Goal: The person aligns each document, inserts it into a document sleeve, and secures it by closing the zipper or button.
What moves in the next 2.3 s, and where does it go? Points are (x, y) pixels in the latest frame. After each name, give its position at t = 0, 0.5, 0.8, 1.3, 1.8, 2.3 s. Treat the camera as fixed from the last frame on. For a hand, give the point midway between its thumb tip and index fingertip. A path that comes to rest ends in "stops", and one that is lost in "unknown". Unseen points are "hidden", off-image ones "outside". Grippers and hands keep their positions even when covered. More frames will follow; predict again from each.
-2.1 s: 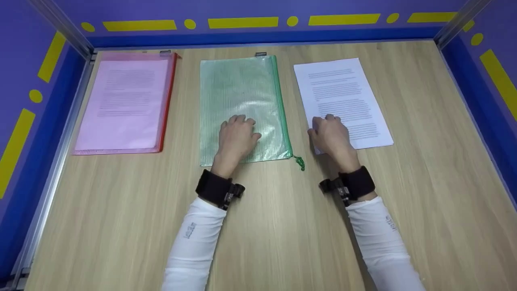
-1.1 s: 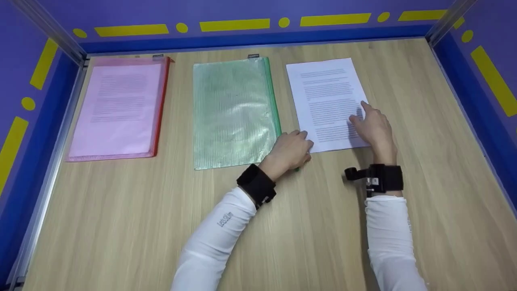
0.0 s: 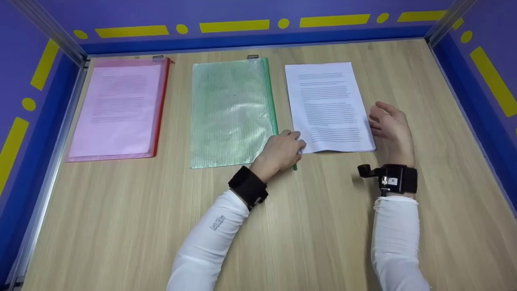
white printed paper stack: (328, 106) (329, 105) (329, 104) (327, 105) (326, 96) (317, 83)
left hand: (304, 156) (303, 155) (303, 155) (303, 155) (302, 151) (279, 129)
right hand: (376, 107) (372, 108) (368, 107) (356, 115) (360, 115) (346, 108)

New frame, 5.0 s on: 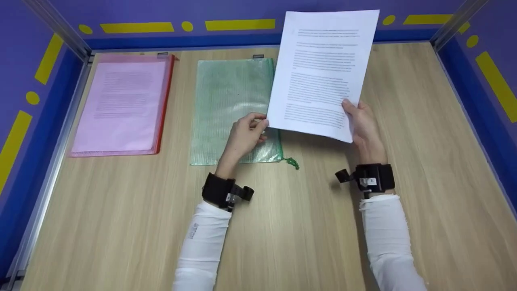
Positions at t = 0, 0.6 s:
white printed paper stack: (320, 76) (343, 76)
right hand: (343, 100) (360, 101)

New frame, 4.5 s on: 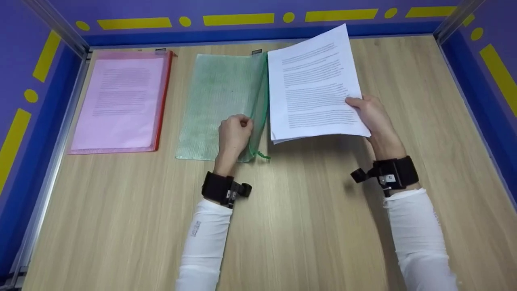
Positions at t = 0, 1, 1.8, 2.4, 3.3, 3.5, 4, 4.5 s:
white printed paper stack: (313, 89) (311, 106) (300, 100) (298, 94) (298, 94) (299, 94) (298, 94) (294, 95)
right hand: (344, 100) (342, 114) (329, 109) (327, 105) (327, 105) (327, 106) (326, 106) (322, 105)

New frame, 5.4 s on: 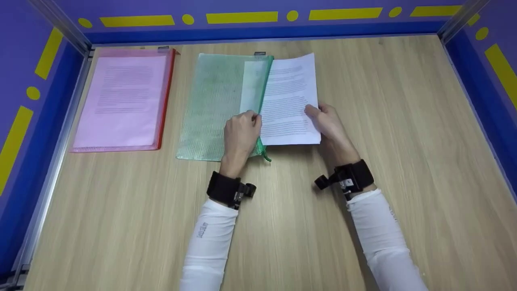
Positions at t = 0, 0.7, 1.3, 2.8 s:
white printed paper stack: (279, 101) (273, 101) (262, 101) (233, 104)
right hand: (308, 109) (312, 111) (301, 114) (274, 114)

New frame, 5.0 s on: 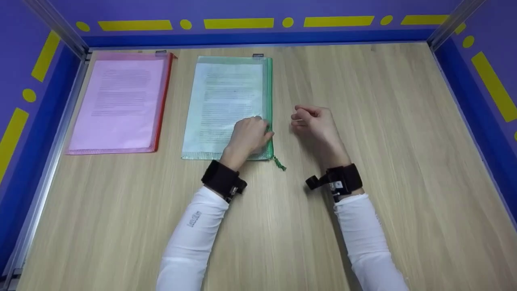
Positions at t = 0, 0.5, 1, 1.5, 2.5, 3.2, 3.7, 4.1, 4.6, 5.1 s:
left hand: (271, 137) (270, 152) (269, 155) (264, 150) (264, 124) (263, 128) (265, 130) (264, 130) (269, 133) (273, 133)
right hand: (299, 113) (297, 113) (295, 115) (295, 115) (289, 115) (263, 137) (267, 138) (270, 137) (280, 128) (288, 123)

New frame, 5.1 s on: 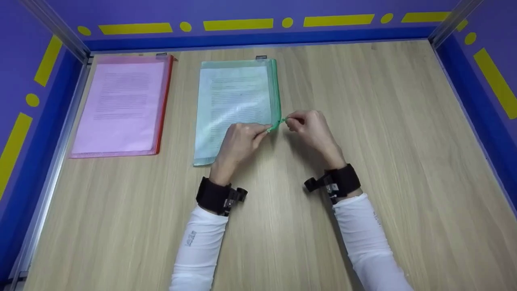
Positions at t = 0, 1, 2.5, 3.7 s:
white printed paper stack: (235, 107) (257, 99) (267, 97) (266, 98)
green mesh zipper sleeve: (238, 107) (260, 99) (269, 97) (268, 98)
left hand: (274, 133) (260, 124) (234, 117) (220, 115)
right hand: (289, 123) (307, 118) (329, 114) (351, 113)

